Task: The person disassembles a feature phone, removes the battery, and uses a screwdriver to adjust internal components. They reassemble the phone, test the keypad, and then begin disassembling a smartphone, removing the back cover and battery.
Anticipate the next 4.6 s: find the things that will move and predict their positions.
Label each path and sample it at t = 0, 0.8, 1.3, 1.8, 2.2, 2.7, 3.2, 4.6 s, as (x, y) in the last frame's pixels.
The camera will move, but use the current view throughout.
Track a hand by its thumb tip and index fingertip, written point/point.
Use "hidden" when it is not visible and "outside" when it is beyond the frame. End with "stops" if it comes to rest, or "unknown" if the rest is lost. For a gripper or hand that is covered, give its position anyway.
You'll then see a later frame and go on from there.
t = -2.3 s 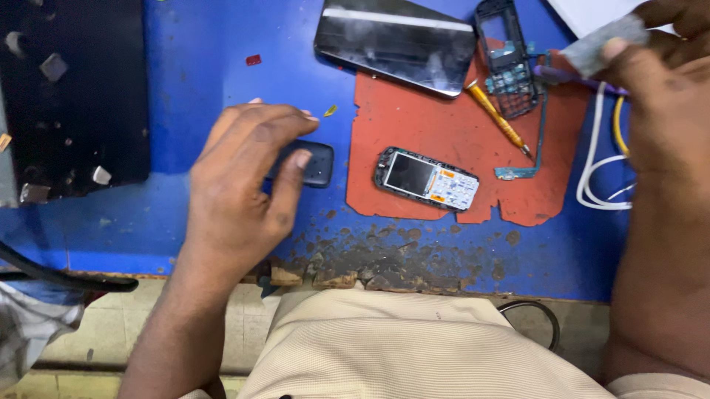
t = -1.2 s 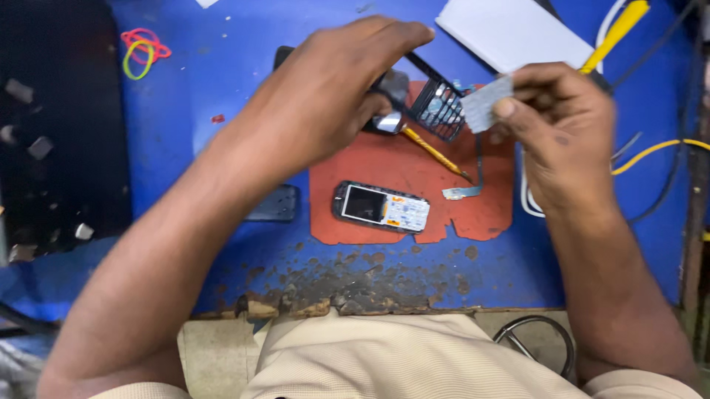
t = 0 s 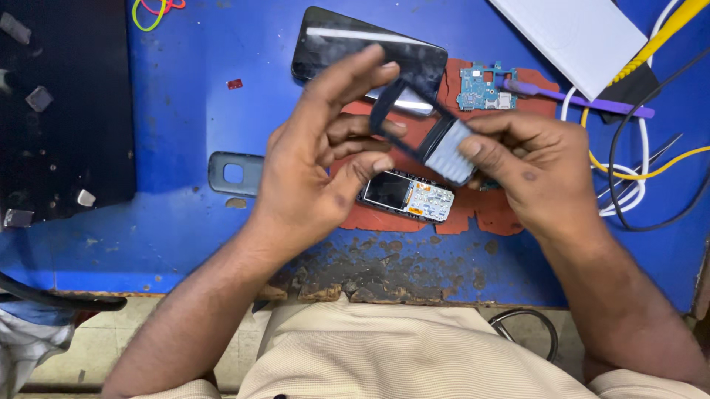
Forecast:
grey rubber keypad: (453, 152) (421, 173) (421, 172) (420, 163) (420, 166) (421, 170) (415, 164) (420, 159)
left hand: (391, 160)/(372, 64) (410, 164)/(422, 109) (409, 165)/(412, 101) (401, 172)/(397, 91) (401, 171)/(405, 96) (403, 162)/(414, 108) (400, 152)/(408, 104) (404, 172)/(406, 95)
right hand: (470, 144)/(464, 131) (436, 162)/(433, 136) (434, 177)/(427, 134) (432, 172)/(427, 121) (434, 164)/(428, 124) (441, 158)/(424, 128) (428, 176)/(426, 127) (434, 174)/(442, 99)

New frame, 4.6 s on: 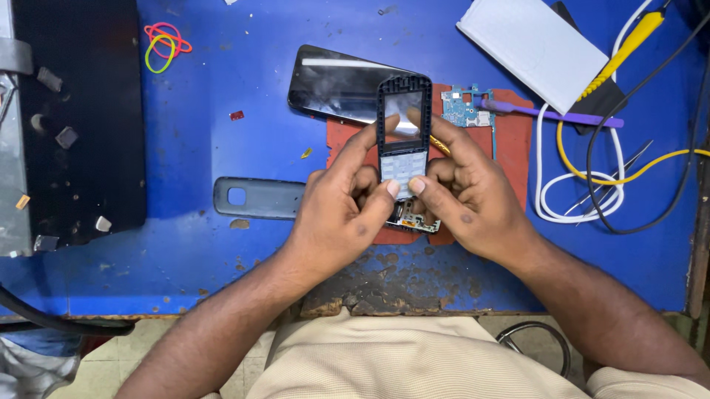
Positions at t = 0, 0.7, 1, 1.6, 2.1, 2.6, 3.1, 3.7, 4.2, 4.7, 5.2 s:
grey rubber keypad: (403, 174) (316, 179) (299, 215) (330, 233) (331, 233) (330, 233) (331, 233) (329, 233) (326, 232) (326, 232) (317, 227)
black phone front housing: (404, 139) (301, 144) (288, 187) (329, 207) (329, 207) (329, 207) (329, 207) (328, 206) (326, 204) (326, 205) (314, 198)
clear plastic screen film: hidden hidden hidden hidden hidden hidden hidden (362, 199) (375, 200) (409, 190) (446, 179)
left hand: (388, 188)/(385, 115) (319, 180)/(302, 103) (301, 217)/(289, 151) (330, 237)/(331, 173) (330, 236)/(330, 173) (329, 238)/(328, 174) (330, 235)/(328, 172) (329, 235)/(327, 171) (325, 236)/(327, 171) (322, 235)/(324, 169) (319, 227)/(316, 166)
right hand: (417, 188)/(420, 118) (422, 178)/(430, 111) (402, 173)/(392, 157) (368, 187)/(372, 172) (375, 204)/(373, 193) (380, 189)/(385, 178) (366, 188)/(371, 178) (388, 213)/(383, 204) (396, 219)/(394, 207) (424, 232)/(424, 220) (521, 168)/(519, 162)

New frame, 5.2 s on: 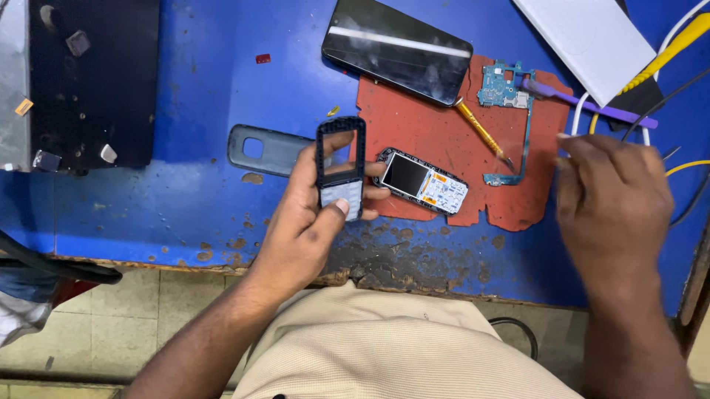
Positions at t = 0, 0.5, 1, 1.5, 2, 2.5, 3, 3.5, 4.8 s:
grey rubber keypad: (341, 201) (341, 194) (362, 198) (434, 202) hidden hidden hidden hidden hidden
black phone front housing: (341, 168) (334, 160) (350, 163) (415, 176) (413, 176) (417, 182) (415, 184) (421, 197) (423, 213)
feature phone body: (422, 182) (423, 186) (465, 167) (443, 153) (428, 174) (427, 176) (426, 179) (423, 193) (424, 210)
clear plastic screen film: (488, 163) (533, 155) stops
left hand: (343, 200)/(347, 133) (297, 163)/(339, 120) (332, 178)/(336, 113) (421, 194)/(391, 114) (427, 202)/(395, 113) (426, 215)/(406, 117) (429, 219)/(404, 116) (398, 192)/(413, 167) (408, 208)/(411, 192)
right hand: (558, 163)/(560, 156) (417, 222)/(426, 155) (477, 183)/(460, 156) (462, 184)/(457, 142) (438, 217)/(448, 165) (427, 226)/(436, 181) (422, 240)/(433, 186) (445, 215)/(449, 180) (424, 223)/(433, 191)

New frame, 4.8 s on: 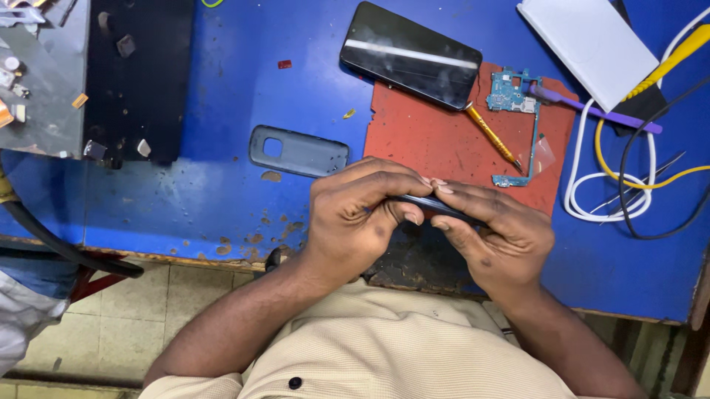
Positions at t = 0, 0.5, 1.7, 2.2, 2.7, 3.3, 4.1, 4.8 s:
black phone front housing: (435, 208) (433, 198) (419, 188) (413, 184) hidden hidden hidden hidden
feature phone body: (435, 206) (437, 196) (421, 189) (413, 185) (438, 174) (429, 193) (436, 198) (436, 198)
dark blue phone back cover: (298, 152) (298, 152) (298, 152) (298, 152) (298, 152) (346, 146) (418, 136) (417, 135)
gold precision screwdriver: (493, 135) (493, 135) (493, 135) (493, 135) (493, 135) (493, 135) (525, 142) (531, 154)
left hand: (420, 204)/(424, 188) (412, 195)/(412, 178) (410, 183)/(439, 124) (432, 180)/(427, 130) (304, 151)/(296, 92) (351, 174)/(361, 95) (405, 137)/(419, 116) (443, 178)/(445, 147)
right hand: (435, 219)/(444, 188) (451, 204)/(464, 181) (439, 203)/(415, 192) (433, 208)/(415, 191) (464, 193)/(464, 164) (462, 224)/(446, 203) (518, 148)/(556, 139) (521, 161)/(572, 147)

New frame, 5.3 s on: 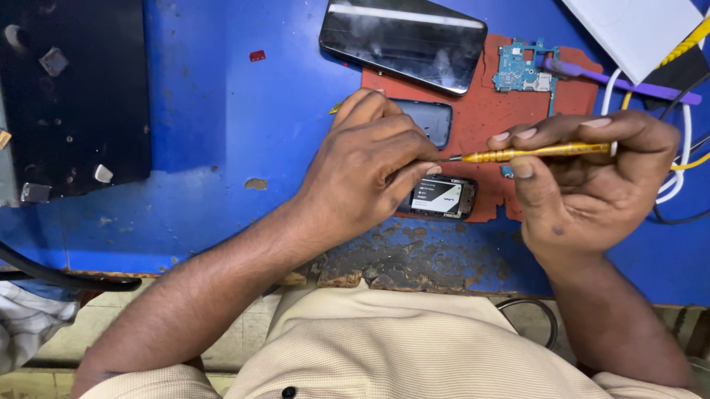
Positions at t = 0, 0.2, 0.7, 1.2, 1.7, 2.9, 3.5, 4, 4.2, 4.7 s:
gold precision screwdriver: (530, 153) (529, 160) (523, 163) (497, 176) (490, 182) (485, 166) (457, 175) (461, 173) (458, 177) (456, 177)
left hand: (434, 171)/(428, 159) (431, 170)/(425, 161) (425, 163)/(418, 154) (409, 181)/(406, 172) (407, 183)/(402, 173) (404, 184)/(399, 174) (399, 180)/(395, 175) (397, 177)/(398, 173) stops
right hand: (521, 156)/(586, 141) (513, 164)/(580, 149) (508, 174)/(573, 147) (486, 175)/(523, 152) (461, 177)/(497, 157) (454, 174)/(485, 150) (446, 187)/(463, 156) (440, 185)/(467, 160) (449, 191)/(452, 166) (437, 188)/(450, 161)

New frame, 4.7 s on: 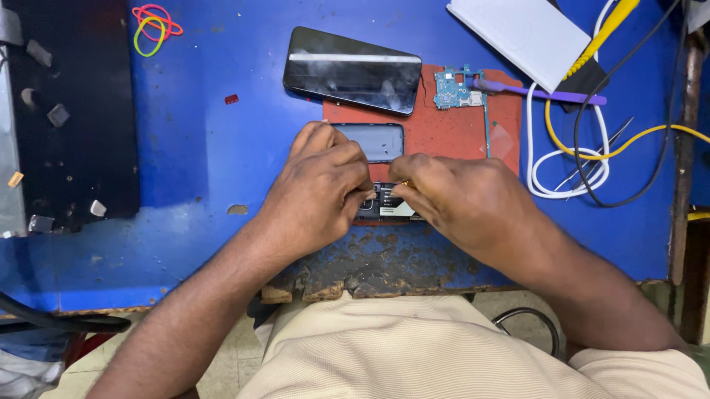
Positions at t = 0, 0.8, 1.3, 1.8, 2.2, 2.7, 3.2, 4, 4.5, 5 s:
gold precision screwdriver: (407, 184) (402, 184) (468, 147) (447, 174) (442, 176) (454, 180) (395, 220) hidden hidden hidden
left hand: (359, 194)/(359, 190) (360, 195)/(360, 190) (376, 188)/(365, 180) (379, 187)/(363, 177) (380, 188)/(361, 179) (376, 191)/(357, 176) (362, 196)/(351, 185) (359, 197)/(352, 183) stops
right hand: (395, 197)/(401, 172) (395, 199)/(388, 171) (447, 161)/(489, 115) (427, 182)/(476, 156) (423, 185)/(466, 160) (432, 189)/(482, 163) (384, 230)/(396, 227) (355, 241)/(358, 221) (352, 241)/(360, 222) (355, 235)/(358, 225)

